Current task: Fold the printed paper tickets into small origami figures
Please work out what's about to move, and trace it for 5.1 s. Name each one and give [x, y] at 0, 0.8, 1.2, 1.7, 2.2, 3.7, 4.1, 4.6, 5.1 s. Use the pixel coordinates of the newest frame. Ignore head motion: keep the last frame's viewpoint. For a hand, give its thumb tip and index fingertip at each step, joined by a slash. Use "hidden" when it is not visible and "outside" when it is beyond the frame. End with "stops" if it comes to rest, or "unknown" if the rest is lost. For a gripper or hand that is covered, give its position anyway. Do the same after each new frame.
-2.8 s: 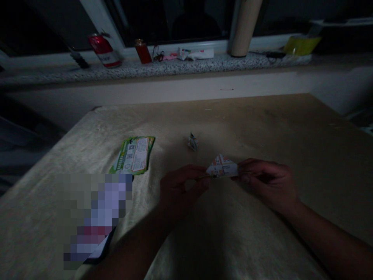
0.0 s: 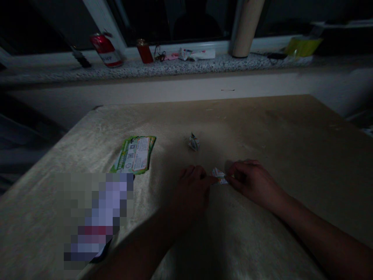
left hand: [207, 186]/[219, 180] [207, 185]/[219, 181] [207, 184]/[219, 179] [207, 184]/[217, 179] [208, 183]/[217, 180] [199, 184]/[202, 179] [208, 183]/[207, 179] [220, 195]/[224, 183] [220, 196]/[223, 187]
right hand: [227, 177]/[231, 181] [221, 179]/[227, 178] [220, 180]/[225, 177] [225, 179]/[230, 176] [236, 174]/[241, 176] [229, 179]/[230, 175] [222, 179]/[217, 169] [222, 172]/[222, 170] [218, 162]/[222, 164]

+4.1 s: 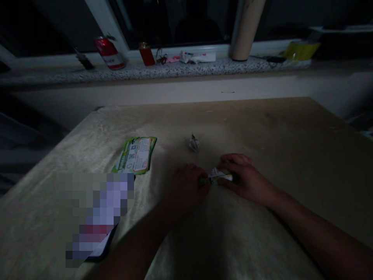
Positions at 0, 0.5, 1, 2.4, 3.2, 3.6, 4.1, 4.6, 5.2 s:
folded printed paper ticket: [217, 176] [218, 174] [222, 175] [218, 176] [216, 183] [216, 185] [212, 183] stops
left hand: [208, 183]/[207, 180] [220, 195]/[224, 184] [220, 197]/[223, 188] [210, 182]/[214, 178] [206, 187]/[210, 190] [206, 185]/[211, 173] [205, 183]/[208, 171] [200, 181]/[205, 173] [202, 181]/[203, 182]
right hand: [222, 180]/[217, 170] [222, 173]/[222, 171] [218, 163]/[222, 165] [218, 179]/[219, 171] [225, 188]/[222, 194] [219, 194]/[213, 191] [217, 194]/[211, 193] stops

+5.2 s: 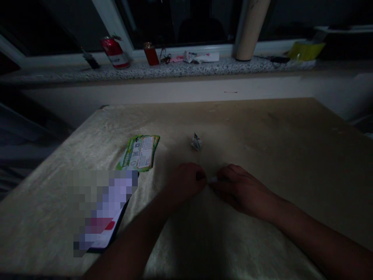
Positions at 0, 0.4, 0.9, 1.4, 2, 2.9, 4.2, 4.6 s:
folded printed paper ticket: [213, 180] [214, 181] [214, 182] [223, 182] [224, 177] [226, 168] [221, 187] [220, 200]
left hand: [204, 179]/[205, 180] [212, 182]/[206, 182] [206, 181]/[206, 183] [206, 182]/[205, 184] [214, 183]/[210, 192] [220, 175]/[223, 187] [220, 175]/[220, 179] [226, 184]/[226, 191]
right hand: [217, 192]/[212, 192] [218, 192]/[216, 195] [221, 193]/[216, 192] [228, 189]/[227, 177] [228, 175]/[229, 169] [220, 182]/[224, 181] [224, 179]/[229, 187] [231, 187]/[226, 189]

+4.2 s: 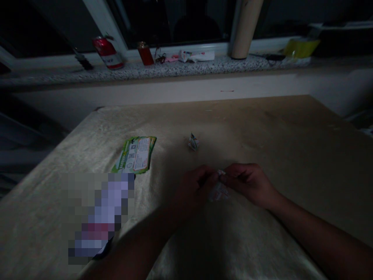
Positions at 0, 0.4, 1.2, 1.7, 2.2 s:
folded printed paper ticket: [219, 187] [218, 201] [217, 205] [220, 208] [220, 204]
left hand: [218, 175]/[218, 179] [224, 184]/[224, 191] [224, 191]/[218, 200] [224, 190]/[218, 203] [224, 186]/[221, 197]
right hand: [222, 179]/[227, 187] [228, 187]/[224, 189] [223, 195]/[230, 198] [224, 192]/[233, 200] [223, 184]/[233, 195]

